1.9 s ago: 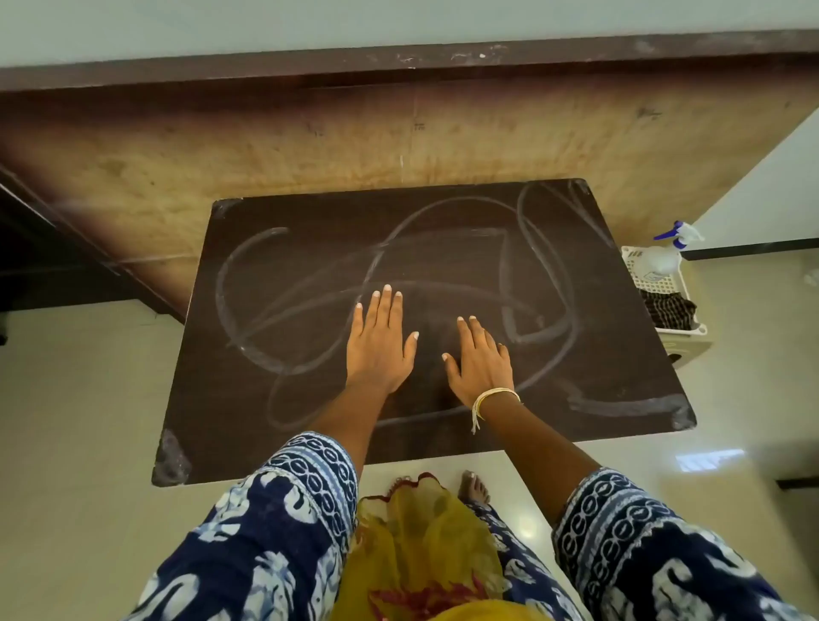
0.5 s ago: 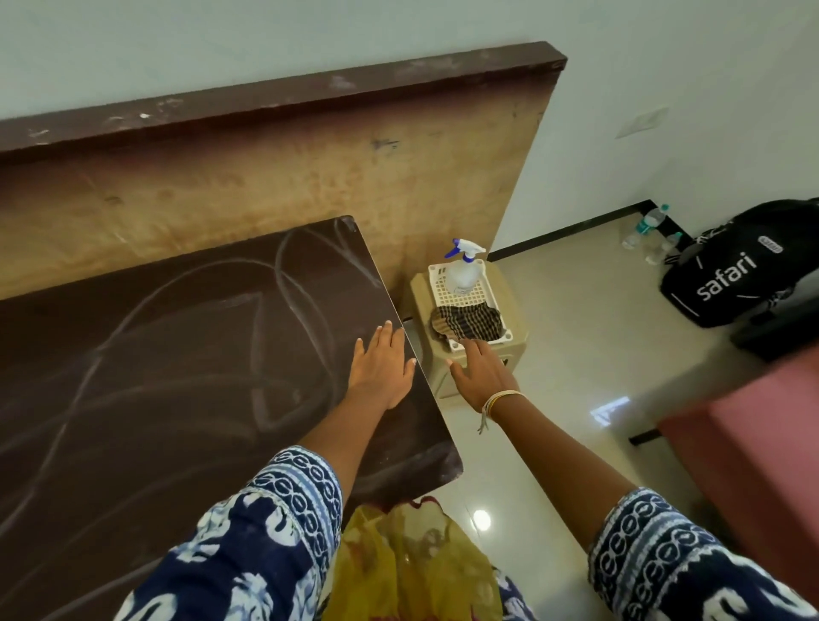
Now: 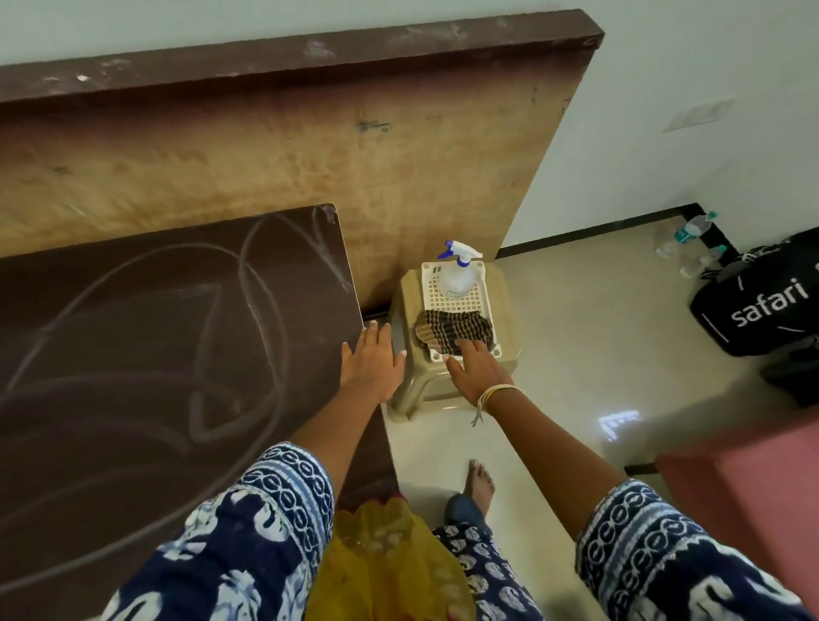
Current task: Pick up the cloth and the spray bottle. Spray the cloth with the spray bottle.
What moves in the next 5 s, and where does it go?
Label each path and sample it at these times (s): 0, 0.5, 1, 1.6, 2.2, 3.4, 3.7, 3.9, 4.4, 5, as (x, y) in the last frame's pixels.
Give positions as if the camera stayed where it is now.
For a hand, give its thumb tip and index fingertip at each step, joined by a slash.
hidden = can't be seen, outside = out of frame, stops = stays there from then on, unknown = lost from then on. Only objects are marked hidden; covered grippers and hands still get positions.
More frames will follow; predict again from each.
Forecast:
black and tan checked cloth: (454, 330) (454, 330) (439, 331) (439, 324) (432, 302) (397, 289) (398, 281) (393, 267) (389, 255) (338, 394)
white spray bottle with blue trigger: (457, 275) (457, 275) (457, 275) (457, 275) (457, 275) (456, 275) (461, 277) (469, 276) (481, 314) (463, 435)
left hand: (406, 348)/(388, 322) (405, 344)/(378, 323) (396, 337)/(359, 321) (395, 344)/(364, 322) (393, 284)/(427, 290) (384, 270)/(376, 286) (385, 261)/(377, 276) (378, 248)/(372, 260) (377, 234)/(377, 234) (287, 380)/(307, 365)
right hand: (451, 355)/(460, 344) (483, 338)/(488, 337) (451, 334)/(450, 308) (444, 326)/(454, 331) (430, 296)/(419, 276) (451, 269)/(458, 264) (454, 250)/(456, 254) (449, 234)/(450, 247) (443, 256)/(439, 262) (404, 380)/(379, 373)

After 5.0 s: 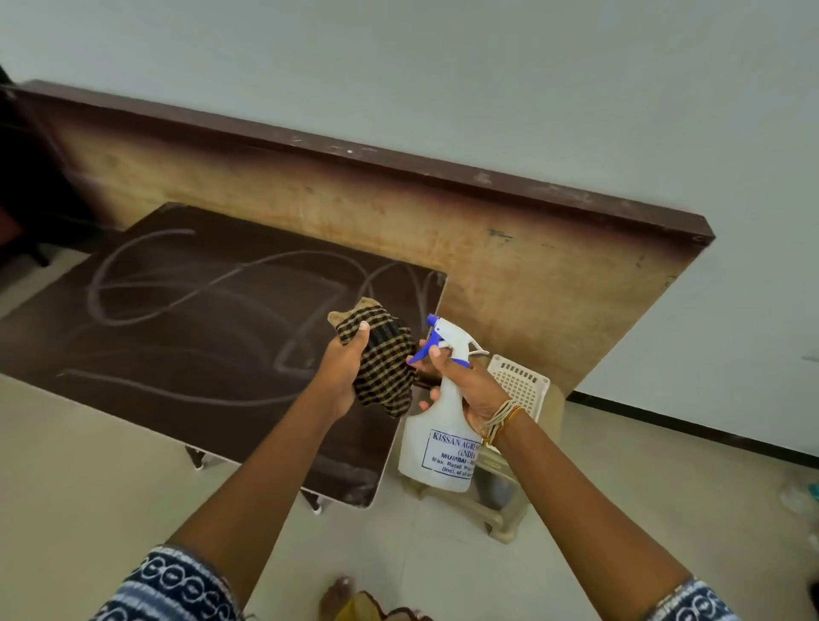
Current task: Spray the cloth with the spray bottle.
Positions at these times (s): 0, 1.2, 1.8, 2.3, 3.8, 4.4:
black and tan checked cloth: (380, 356) (153, 291) (157, 240) (145, 229) (149, 227) (168, 230)
white spray bottle with blue trigger: (443, 428) (226, 377) (204, 329) (170, 330) (183, 338) (205, 338)
left hand: (359, 326)/(373, 330) (139, 264)/(161, 272) (145, 215)/(167, 227) (136, 204)/(160, 219) (142, 200)/(166, 216) (163, 204)/(185, 220)
right hand: (423, 353)/(411, 352) (204, 300)/(197, 302) (168, 262)/(173, 250) (149, 238)/(158, 248) (141, 238)/(140, 248) (167, 246)/(165, 249)

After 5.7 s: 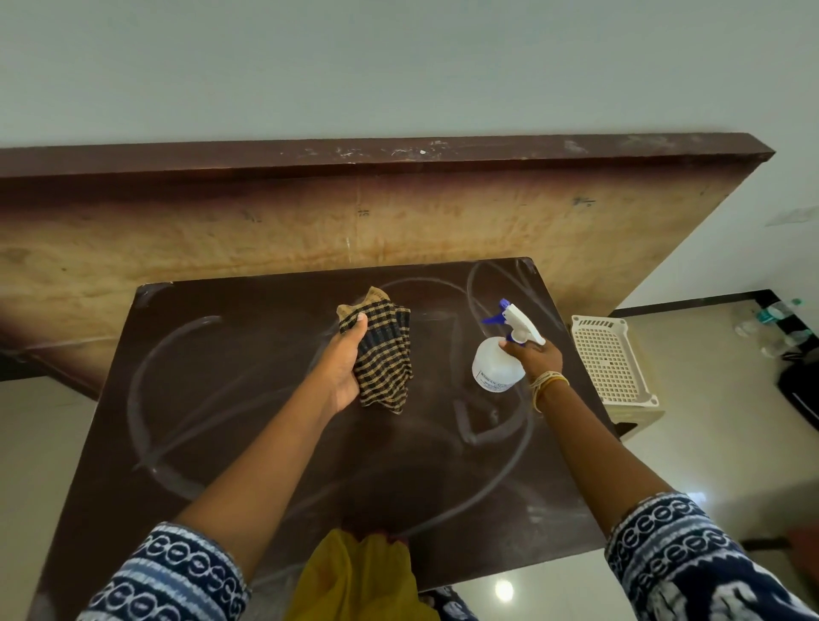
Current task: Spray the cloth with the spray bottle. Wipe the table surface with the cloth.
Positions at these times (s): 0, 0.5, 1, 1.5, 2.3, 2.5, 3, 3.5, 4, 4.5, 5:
black and tan checked cloth: (380, 350) (340, 394) (249, 415) (244, 371) (213, 321) (176, 329) (258, 290) (232, 294) (160, 323) (216, 290) (148, 336)
left hand: (368, 319)/(384, 327) (323, 364)/(341, 367) (230, 380)/(236, 376) (171, 383)/(177, 373) (112, 392)/(113, 386) (107, 392)/(110, 390) (121, 397)/(103, 381) (119, 398)/(102, 380) (112, 404)/(95, 385) (108, 413)/(94, 396) (110, 421)/(94, 401)
right hand: (500, 342)/(518, 338) (366, 365)/(342, 382) (242, 399)/(235, 404) (230, 351)/(235, 348) (192, 335)/(199, 315) (146, 351)/(150, 329) (236, 296)/(250, 278) (223, 305)/(227, 285) (142, 343)/(144, 321) (193, 297)/(208, 277) (133, 352)/(127, 335)

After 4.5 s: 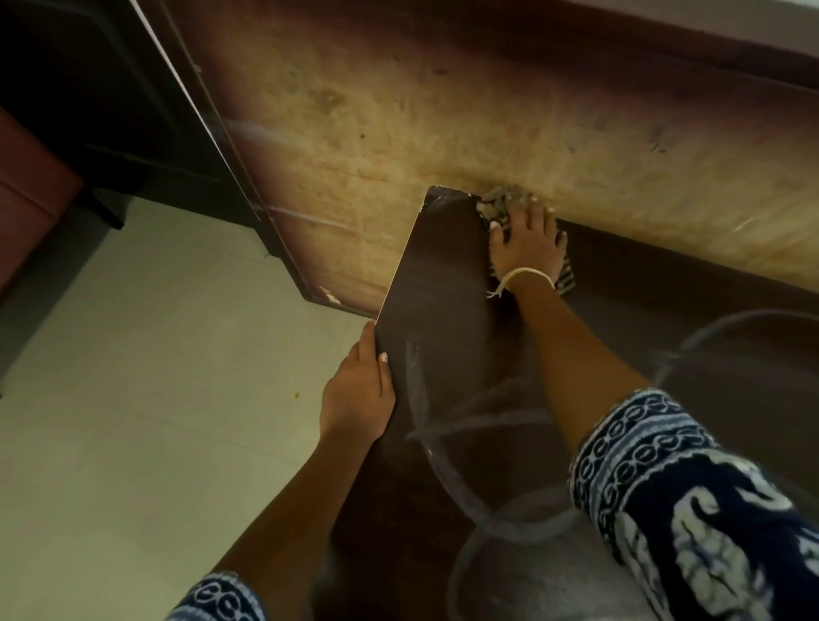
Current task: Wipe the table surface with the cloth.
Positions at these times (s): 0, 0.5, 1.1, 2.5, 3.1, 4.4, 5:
black and tan checked cloth: (522, 228) (436, 262) (449, 322) (672, 288) (498, 418) (384, 480) (652, 480)
left hand: (387, 352)/(369, 318) (386, 362)/(369, 325) (378, 407)/(363, 363) (383, 460)/(366, 411) (364, 489)/(352, 439) (280, 560)/(294, 542) (275, 568)/(289, 539)
right hand: (495, 228)/(514, 205) (417, 278)/(410, 250) (432, 344)/(437, 304) (656, 290)/(678, 267) (507, 451)/(492, 405) (349, 528)/(357, 470) (618, 496)/(650, 464)

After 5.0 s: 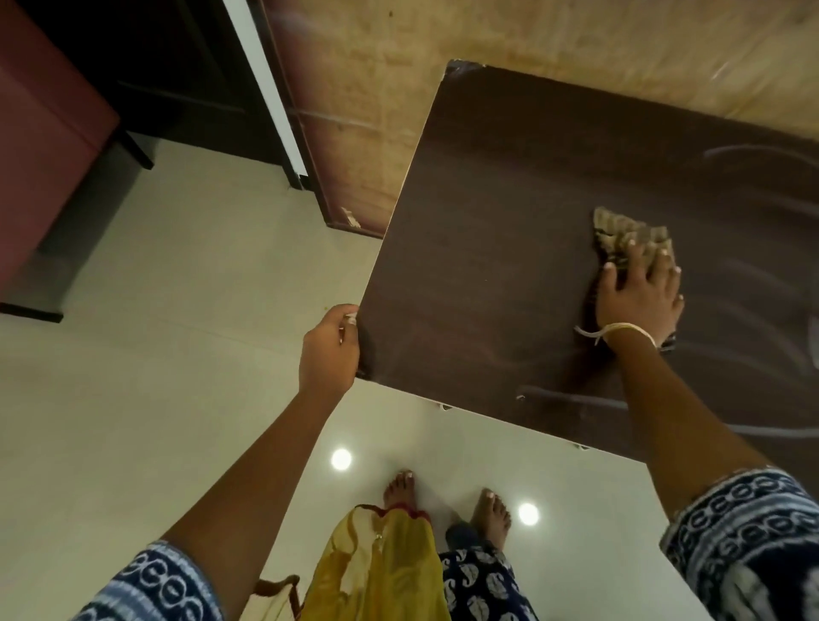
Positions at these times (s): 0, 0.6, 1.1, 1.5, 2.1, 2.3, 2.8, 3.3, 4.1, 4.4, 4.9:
black and tan checked cloth: (635, 256) (652, 312) (475, 316) (623, 302) (502, 249) (679, 228) (484, 173) (768, 150) (807, 162) (637, 149) (784, 234)
left hand: (348, 318)/(354, 308) (474, 342)/(465, 306) (374, 344)/(355, 311) (374, 347)/(358, 310) (427, 300)/(405, 262) (506, 268)/(479, 224) (559, 250)/(501, 199) (628, 225)/(564, 169) (624, 241)/(569, 170) (626, 242)/(570, 174) (635, 303)/(605, 237)
right hand: (609, 270)/(634, 250) (649, 347)/(665, 318) (450, 345)/(462, 308) (596, 325)/(619, 298) (486, 272)/(494, 241) (654, 244)/(677, 222) (496, 188)/(482, 164) (739, 157)/(762, 147) (783, 164)/(806, 153) (617, 186)/(618, 159) (741, 249)/(770, 233)

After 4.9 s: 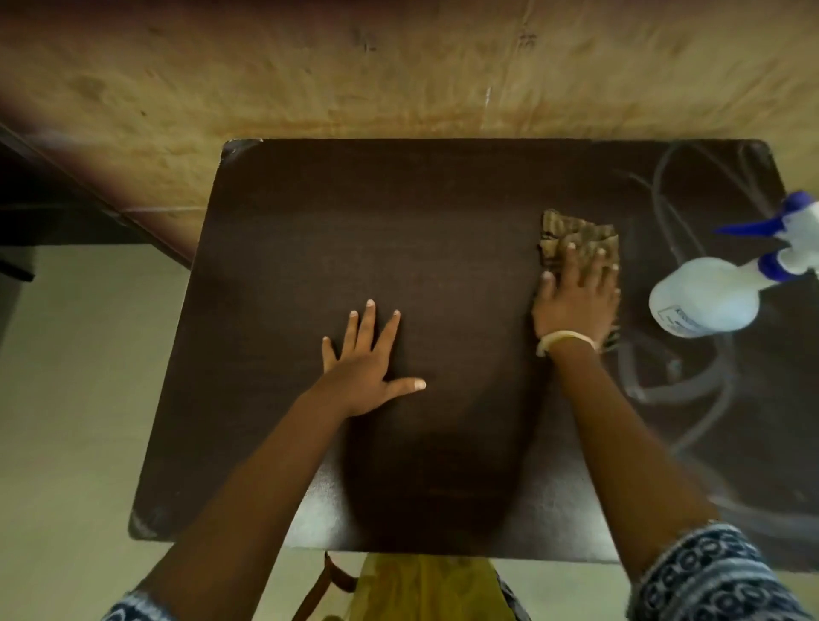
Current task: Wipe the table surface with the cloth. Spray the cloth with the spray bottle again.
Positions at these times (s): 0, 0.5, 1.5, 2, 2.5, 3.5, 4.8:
black and tan checked cloth: (580, 256) (511, 332) (626, 461) (558, 420) (685, 446) (609, 271) (654, 239)
white spray bottle with blue trigger: (717, 293) (717, 293) (717, 293) (717, 293) (717, 293) (706, 303) (776, 350)
left hand: (425, 383)/(395, 309) (374, 542)/(366, 409) (373, 538)/(367, 406) (384, 537)/(373, 408) (638, 454)/(587, 428) (621, 275)/(608, 254) (664, 193)/(656, 208)
right hand: (544, 280)/(571, 254) (515, 368)/(531, 333) (559, 458)/(597, 435) (545, 456)/(561, 414) (701, 413)/(672, 385) (748, 243)/(751, 239) (786, 254)/(748, 265)

